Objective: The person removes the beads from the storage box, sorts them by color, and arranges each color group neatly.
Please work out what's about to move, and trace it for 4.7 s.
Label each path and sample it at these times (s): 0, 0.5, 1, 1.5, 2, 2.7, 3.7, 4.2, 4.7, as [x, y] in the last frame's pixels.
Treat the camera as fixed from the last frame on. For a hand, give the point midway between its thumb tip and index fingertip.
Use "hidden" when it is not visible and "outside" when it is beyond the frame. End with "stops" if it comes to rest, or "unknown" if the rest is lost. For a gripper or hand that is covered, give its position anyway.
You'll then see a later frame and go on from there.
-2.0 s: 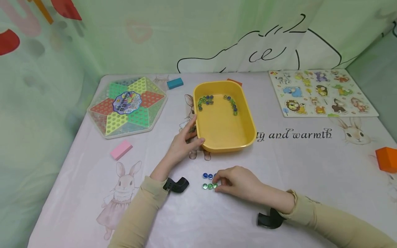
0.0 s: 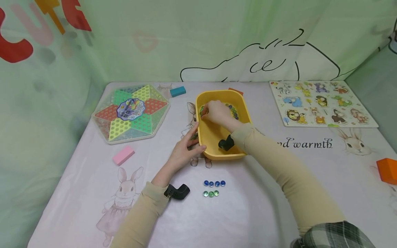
blue glass bead: [202, 114] [203, 109] [225, 139] [226, 185] [228, 181] stops
right hand: [211, 117] [214, 110] [235, 140] [238, 184] [238, 182] [236, 177] [236, 184] [236, 184] [219, 128]

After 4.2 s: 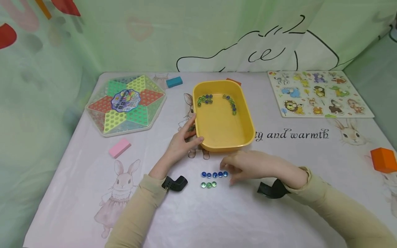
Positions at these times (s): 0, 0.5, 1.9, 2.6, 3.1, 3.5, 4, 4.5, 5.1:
green glass bead: hidden hidden [201, 111] [201, 115] [205, 109] [220, 132] [223, 180] [220, 185] [221, 185]
right hand: [234, 176] [217, 121] [214, 105] [210, 114] [216, 111] [230, 134] [233, 182] [229, 186] [230, 170]

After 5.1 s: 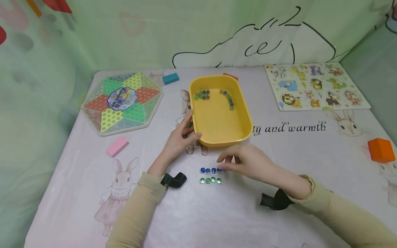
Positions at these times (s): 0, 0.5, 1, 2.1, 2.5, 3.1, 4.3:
green glass bead: hidden hidden hidden [197, 99] [210, 112] [226, 177] [225, 179]
right hand: [228, 165] [217, 99] [208, 96] [210, 98] [221, 114] [236, 177] [233, 176]

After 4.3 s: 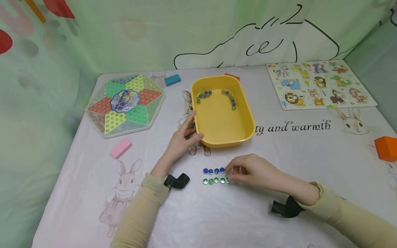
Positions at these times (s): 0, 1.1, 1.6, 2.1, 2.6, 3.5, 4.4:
green glass bead: hidden hidden [199, 103] [200, 100] [223, 132] [233, 179] [233, 179]
right hand: [236, 176] [209, 97] [208, 103] [211, 102] [232, 134] [242, 180] [242, 175]

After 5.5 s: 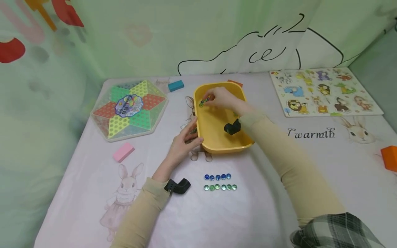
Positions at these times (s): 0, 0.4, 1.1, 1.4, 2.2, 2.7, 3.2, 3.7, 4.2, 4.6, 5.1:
green glass bead: hidden hidden [204, 108] [207, 106] [234, 163] [238, 179] [240, 186] stops
right hand: [213, 103] [211, 106] [213, 108] [217, 108] [243, 165] [247, 181] [250, 187] [250, 185] [231, 142] [217, 101] [219, 100]

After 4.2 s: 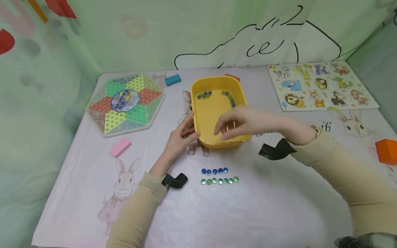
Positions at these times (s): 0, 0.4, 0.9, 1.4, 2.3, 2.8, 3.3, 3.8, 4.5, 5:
green glass bead: hidden hidden hidden [209, 98] [237, 124] [243, 177] stops
right hand: [228, 137] [214, 96] [216, 95] [218, 98] [246, 126] [253, 178] stops

